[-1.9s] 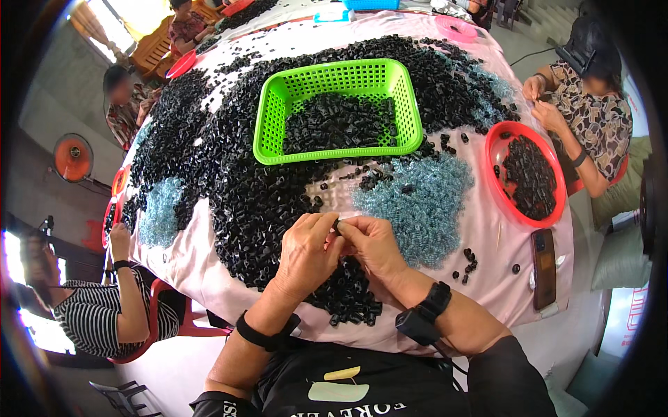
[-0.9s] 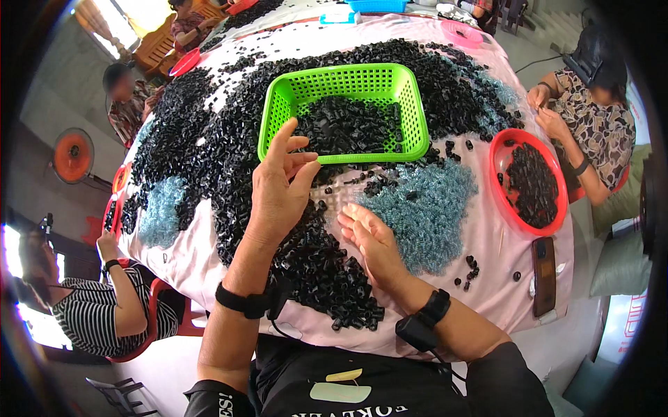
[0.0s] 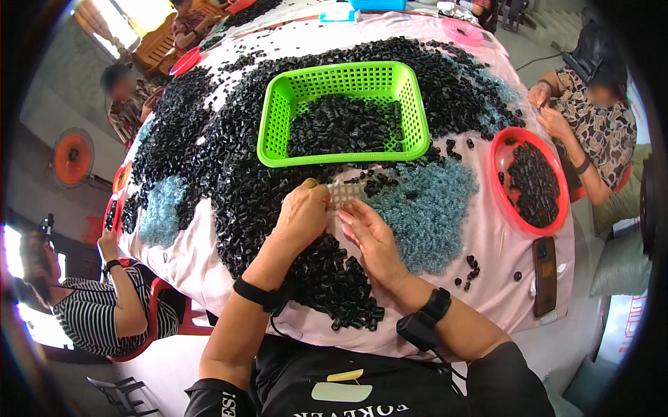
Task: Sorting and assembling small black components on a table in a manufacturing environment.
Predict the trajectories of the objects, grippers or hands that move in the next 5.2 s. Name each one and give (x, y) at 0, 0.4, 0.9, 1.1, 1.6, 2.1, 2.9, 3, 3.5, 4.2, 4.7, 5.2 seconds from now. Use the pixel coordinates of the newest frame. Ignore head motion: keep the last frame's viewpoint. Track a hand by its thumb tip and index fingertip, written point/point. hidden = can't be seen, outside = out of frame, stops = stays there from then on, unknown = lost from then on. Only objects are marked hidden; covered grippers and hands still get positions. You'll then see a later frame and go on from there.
small black plastic cap: hidden hidden hidden (335, 241) (334, 226) (334, 226) (336, 228) (336, 228) (338, 230) stops
left hand: (321, 201)/(324, 200) (314, 200)/(317, 198) (302, 225)/(307, 221) (301, 229)/(306, 226) (311, 220)/(316, 219) (310, 221)/(314, 219) (318, 231)/(326, 230) (319, 231)/(325, 230) (321, 229)/(331, 228) (313, 227)/(321, 225) (318, 220)/(324, 219) (330, 225)/(334, 221)
right hand: (353, 218)/(348, 201) (346, 223)/(343, 206) (338, 250)/(336, 239) (339, 246)/(338, 237) (344, 244)/(337, 217) (344, 242)/(336, 230) (341, 240)/(341, 234) (341, 240)/(340, 235) (344, 232)/(339, 229) (347, 235)/(343, 227) (356, 229)/(350, 219) (349, 232)/(347, 217)

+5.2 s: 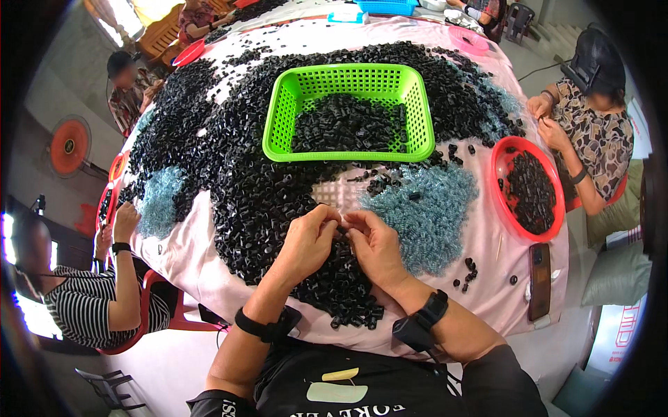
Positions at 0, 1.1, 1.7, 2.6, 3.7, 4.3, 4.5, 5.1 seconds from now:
small black plastic cap: (342, 228) (359, 223) (350, 224) (348, 223) (348, 223) (343, 226) stops
left hand: (332, 222)/(335, 219) (326, 202)/(323, 203) (340, 209)/(337, 211) (327, 218)/(330, 215) (324, 219)/(326, 213) (335, 222)/(339, 216) (334, 222)/(339, 216) (345, 243)/(346, 218)

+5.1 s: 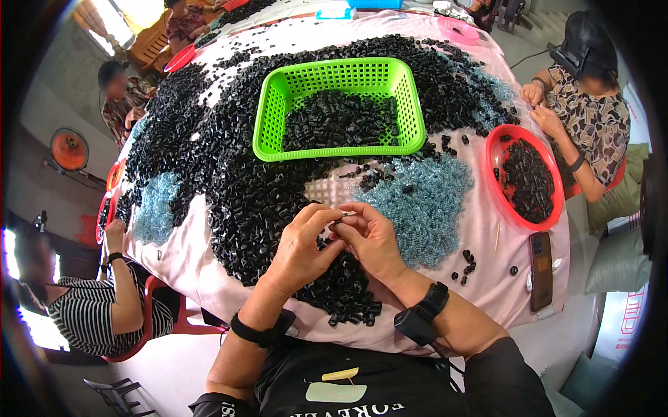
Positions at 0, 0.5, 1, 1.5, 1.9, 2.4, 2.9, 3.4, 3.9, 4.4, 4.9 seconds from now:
small black plastic cap: hidden hidden hidden hidden hidden hidden hidden (307, 201) (330, 213) (345, 220) (349, 218)
left hand: (339, 240)/(339, 214) (343, 240)/(340, 216) (338, 239)/(341, 217) (329, 216)/(324, 201) (330, 205)/(332, 196) (325, 210)/(324, 207) (324, 234)/(324, 230) (307, 207)/(306, 194) (324, 219)/(322, 209) (326, 227)/(329, 223) (325, 217)/(328, 210)
right hand: (338, 227)/(338, 210) (342, 220)/(342, 204) (338, 225)/(337, 211) (359, 209)/(353, 201) (374, 203)/(367, 189) (367, 206)/(360, 191) (350, 222)/(341, 217) (358, 213)/(355, 196) (342, 222)/(338, 208) (342, 224)/(342, 216) (367, 210)/(365, 207)

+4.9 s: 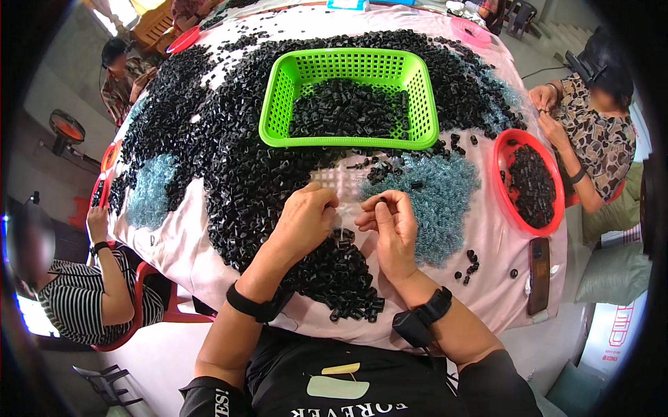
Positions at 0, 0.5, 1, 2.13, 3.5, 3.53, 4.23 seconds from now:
left hand: (330, 208)/(334, 201) (333, 223)/(334, 220) (334, 224)/(336, 217) (334, 208)/(338, 200) (347, 206)/(350, 202) (346, 206)/(349, 202) (345, 206)/(346, 196)
right hand: (376, 203)/(373, 200) (357, 213)/(355, 210) (358, 211)/(358, 208) (347, 220)/(343, 213) stops

